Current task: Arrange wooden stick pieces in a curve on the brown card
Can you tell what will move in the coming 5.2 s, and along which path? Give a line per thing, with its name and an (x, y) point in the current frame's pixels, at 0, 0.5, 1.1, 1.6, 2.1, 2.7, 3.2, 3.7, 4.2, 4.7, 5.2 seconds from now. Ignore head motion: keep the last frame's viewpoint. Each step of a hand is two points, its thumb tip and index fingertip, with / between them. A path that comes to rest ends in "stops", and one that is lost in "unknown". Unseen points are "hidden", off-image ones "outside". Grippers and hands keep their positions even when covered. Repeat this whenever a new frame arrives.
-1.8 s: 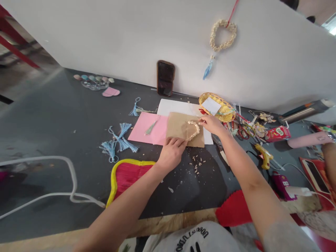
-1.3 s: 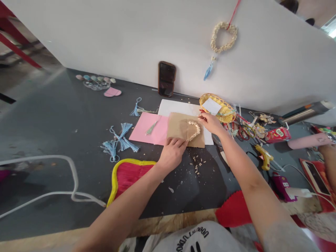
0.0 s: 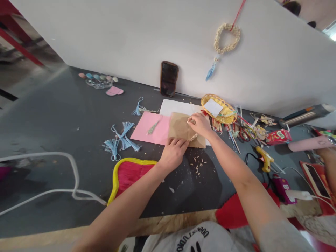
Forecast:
left hand: (182, 149)/(190, 143) (182, 149)/(190, 142) (183, 149)/(189, 142) (181, 148)/(190, 141) (178, 144)/(186, 137) (193, 176)/(200, 170) (204, 202)/(211, 194) (204, 200)/(211, 194) (203, 203)/(210, 196) (201, 203)/(207, 197) (201, 203)/(206, 198)
right hand: (189, 122)/(188, 123) (189, 123)/(188, 121) (189, 123)/(188, 123) (213, 134)/(210, 130) (240, 176)/(237, 171) (240, 180)/(233, 175) (225, 169)/(220, 163) (229, 170)/(235, 176) (209, 155)/(205, 145) (204, 141)/(200, 137) (203, 140)/(200, 136)

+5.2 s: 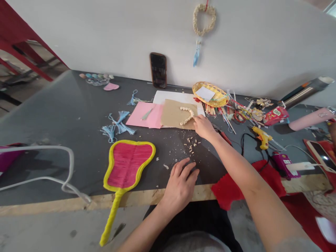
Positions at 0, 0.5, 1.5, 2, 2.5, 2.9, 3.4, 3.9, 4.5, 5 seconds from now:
left hand: (193, 176)/(199, 172) (190, 178)/(200, 174) (190, 153)/(197, 146) (186, 144)/(188, 142) (190, 142)/(192, 139) (189, 142)/(192, 140) (187, 140)/(187, 142) (186, 139)/(188, 143) (188, 138)/(190, 141) (180, 141)/(191, 136)
right hand: (195, 123)/(193, 120) (201, 126)/(197, 123) (220, 139)/(213, 137) (218, 138)/(213, 137) (211, 145)/(206, 146) (209, 146)/(204, 147) (207, 147)/(202, 147) (208, 144)/(204, 144) (203, 142)/(197, 139) (203, 144)/(194, 140)

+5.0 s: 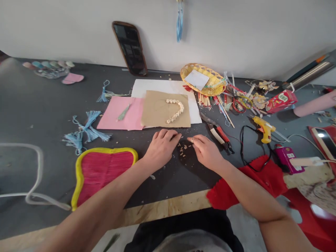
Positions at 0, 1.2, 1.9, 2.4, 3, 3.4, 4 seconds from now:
left hand: (168, 144)/(181, 136) (177, 142)/(179, 144) (182, 151)/(183, 144) (179, 145)/(181, 143) stops
right hand: (195, 145)/(185, 141) (191, 149)/(184, 145) (192, 148)/(187, 146) (195, 146)/(189, 144) (189, 157)/(187, 158) (184, 166)/(187, 165) (193, 156)/(198, 160)

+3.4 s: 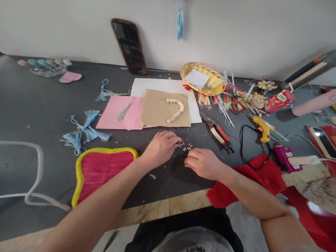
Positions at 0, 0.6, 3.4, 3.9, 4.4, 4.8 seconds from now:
long thin wooden stick: hidden hidden (165, 158) (181, 144) (174, 146) (159, 138)
left hand: (177, 143)/(180, 142) (178, 143)/(181, 142) (167, 153)/(170, 146) (184, 173)/(183, 157) (185, 175)/(181, 168) (175, 148)/(170, 153)
right hand: (184, 165)/(188, 164) (194, 155)/(199, 160) (205, 173)/(197, 167) (185, 189)/(182, 185) (181, 191)/(178, 185) (172, 193)/(170, 178)

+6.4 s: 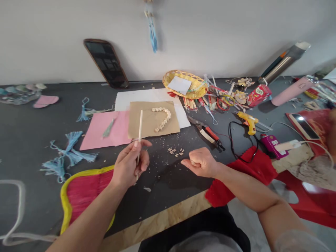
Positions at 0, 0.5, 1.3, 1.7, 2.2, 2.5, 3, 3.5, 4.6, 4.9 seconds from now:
pruning shears with red and white handles: (204, 129) (204, 129) (204, 129) (204, 129) (202, 129) (203, 128) (233, 106) (217, 110) (215, 116) (210, 119)
long thin wooden stick: (140, 143) (137, 143) (134, 145) (135, 145) (136, 146) (138, 146) (149, 146) (162, 135) (146, 144) (143, 142)
left hand: (140, 141)/(149, 145) (139, 138)/(146, 136) (136, 137)/(143, 135) (138, 138)/(144, 136) (141, 138)/(146, 136) (144, 139)/(149, 137) (158, 146)/(157, 142) (166, 139)/(169, 133) (161, 147)/(174, 141) (161, 144)/(171, 140)
right hand: (183, 162)/(201, 164) (210, 134)/(225, 147) (220, 152)/(237, 166) (222, 124)/(228, 131) (204, 135)/(208, 134) (203, 136)/(205, 133) (224, 123)/(226, 118) (213, 134)/(213, 120) (212, 141)/(204, 123) (202, 143)/(199, 127)

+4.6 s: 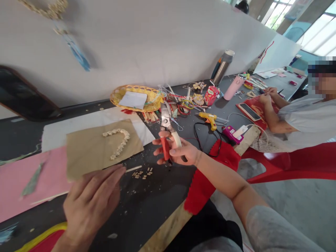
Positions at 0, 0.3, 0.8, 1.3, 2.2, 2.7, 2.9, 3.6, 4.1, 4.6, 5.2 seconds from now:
pruning shears with red and white handles: (168, 127) (165, 131) (156, 145) (153, 149) (146, 160) (145, 160) (144, 160) (146, 161) (145, 161) (142, 167) (147, 168)
long thin wooden stick: (89, 186) (86, 185) (87, 191) (81, 205) (100, 185) (101, 180) (99, 182) (100, 185) (102, 183) (106, 187) (110, 191)
left hand: (117, 180)/(130, 168) (117, 176)/(128, 168) (121, 179)/(131, 170) (112, 182)/(121, 171) (108, 173)/(114, 168) (110, 174)/(118, 168) (111, 175)/(121, 172) (113, 176)/(121, 174) (118, 177)/(124, 180) (119, 181)/(126, 187) (122, 183)/(129, 193)
right hand: (169, 154)/(161, 137) (164, 158)/(156, 142) (167, 153)/(157, 148) (166, 156)/(158, 154) (165, 165)/(154, 163) (165, 165)/(153, 163) (165, 165)/(152, 164) (166, 165)/(152, 161) (165, 166)/(152, 163) (163, 166)/(149, 156) (166, 166)/(148, 155)

